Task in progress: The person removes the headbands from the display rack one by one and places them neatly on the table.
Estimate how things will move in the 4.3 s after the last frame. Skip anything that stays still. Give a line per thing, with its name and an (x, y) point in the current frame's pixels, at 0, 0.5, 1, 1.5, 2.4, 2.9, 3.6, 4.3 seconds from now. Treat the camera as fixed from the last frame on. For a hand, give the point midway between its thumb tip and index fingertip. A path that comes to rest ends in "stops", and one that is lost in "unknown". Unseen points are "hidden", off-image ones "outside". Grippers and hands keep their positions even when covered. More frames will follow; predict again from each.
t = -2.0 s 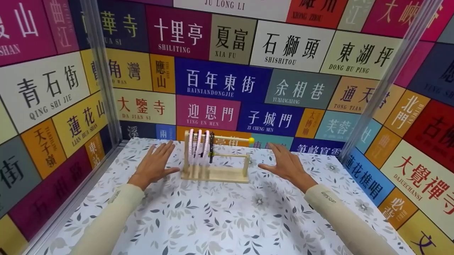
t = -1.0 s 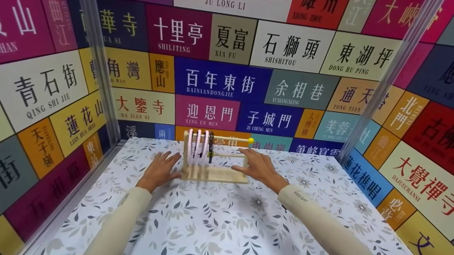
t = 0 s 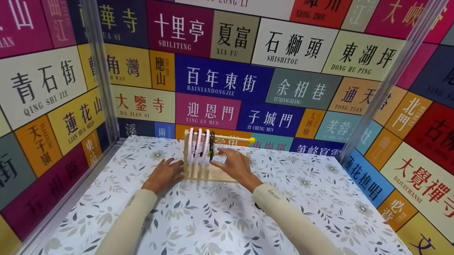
black headband: (211, 146) (211, 146) (211, 143) (213, 143) (218, 141) (222, 140) (230, 139) (243, 137)
right hand: (218, 153) (215, 154) (215, 151) (218, 149) (226, 145) (233, 143) (242, 140) (258, 138)

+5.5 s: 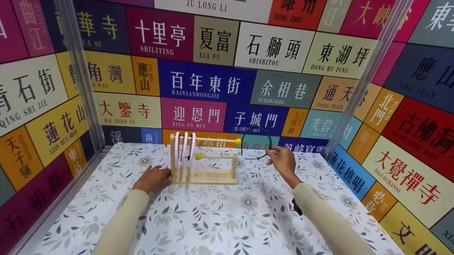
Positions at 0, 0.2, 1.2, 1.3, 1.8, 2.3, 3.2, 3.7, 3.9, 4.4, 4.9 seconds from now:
black headband: (256, 142) (256, 147) (253, 169) (253, 169) (254, 171) (255, 173) (251, 177) stops
right hand: (271, 146) (272, 149) (270, 168) (270, 169) (271, 172) (271, 175) (270, 173) (261, 166) (255, 164) (240, 158) (219, 160)

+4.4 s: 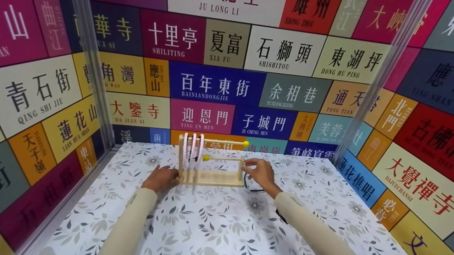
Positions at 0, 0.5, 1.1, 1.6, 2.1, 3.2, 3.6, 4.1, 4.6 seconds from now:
pink toothed headband: (201, 149) (201, 149) (201, 149) (201, 149) (201, 149) (212, 140) (219, 138) (231, 135) (244, 135)
right hand: (247, 161) (227, 162) (205, 160) (201, 159) (206, 156) (221, 145) (230, 143) (244, 141) (256, 141)

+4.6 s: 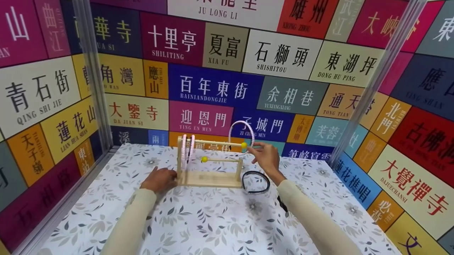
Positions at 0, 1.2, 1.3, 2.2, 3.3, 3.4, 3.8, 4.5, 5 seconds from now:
pink toothed headband: (242, 137) (268, 150) (269, 153) (288, 176) (287, 184) stops
right hand: (254, 142) (281, 155) (284, 158) (303, 178) (307, 184) (307, 184) (305, 181) (288, 167) (265, 158)

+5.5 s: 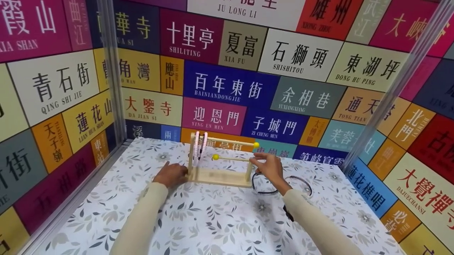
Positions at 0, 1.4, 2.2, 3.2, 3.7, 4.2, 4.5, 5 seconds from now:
pink toothed headband: (204, 147) (204, 146) (204, 145) (218, 139) (231, 137) (246, 139) (254, 139) (266, 143)
right hand: (256, 153) (206, 153) (208, 150) (227, 142) (242, 141) (259, 141) (269, 142) (282, 145)

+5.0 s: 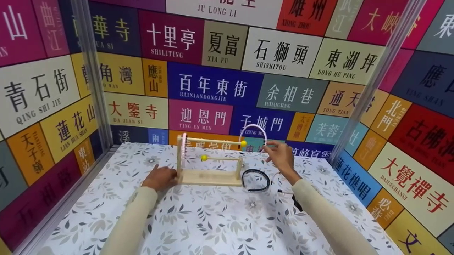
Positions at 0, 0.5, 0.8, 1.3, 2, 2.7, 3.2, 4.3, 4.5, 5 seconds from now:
pink toothed headband: (253, 140) (259, 154) (262, 166) (258, 181) (257, 186) stops
right hand: (268, 142) (276, 153) (278, 165) (278, 178) (277, 182) (272, 174) (254, 166) (213, 159) (206, 160) (188, 158)

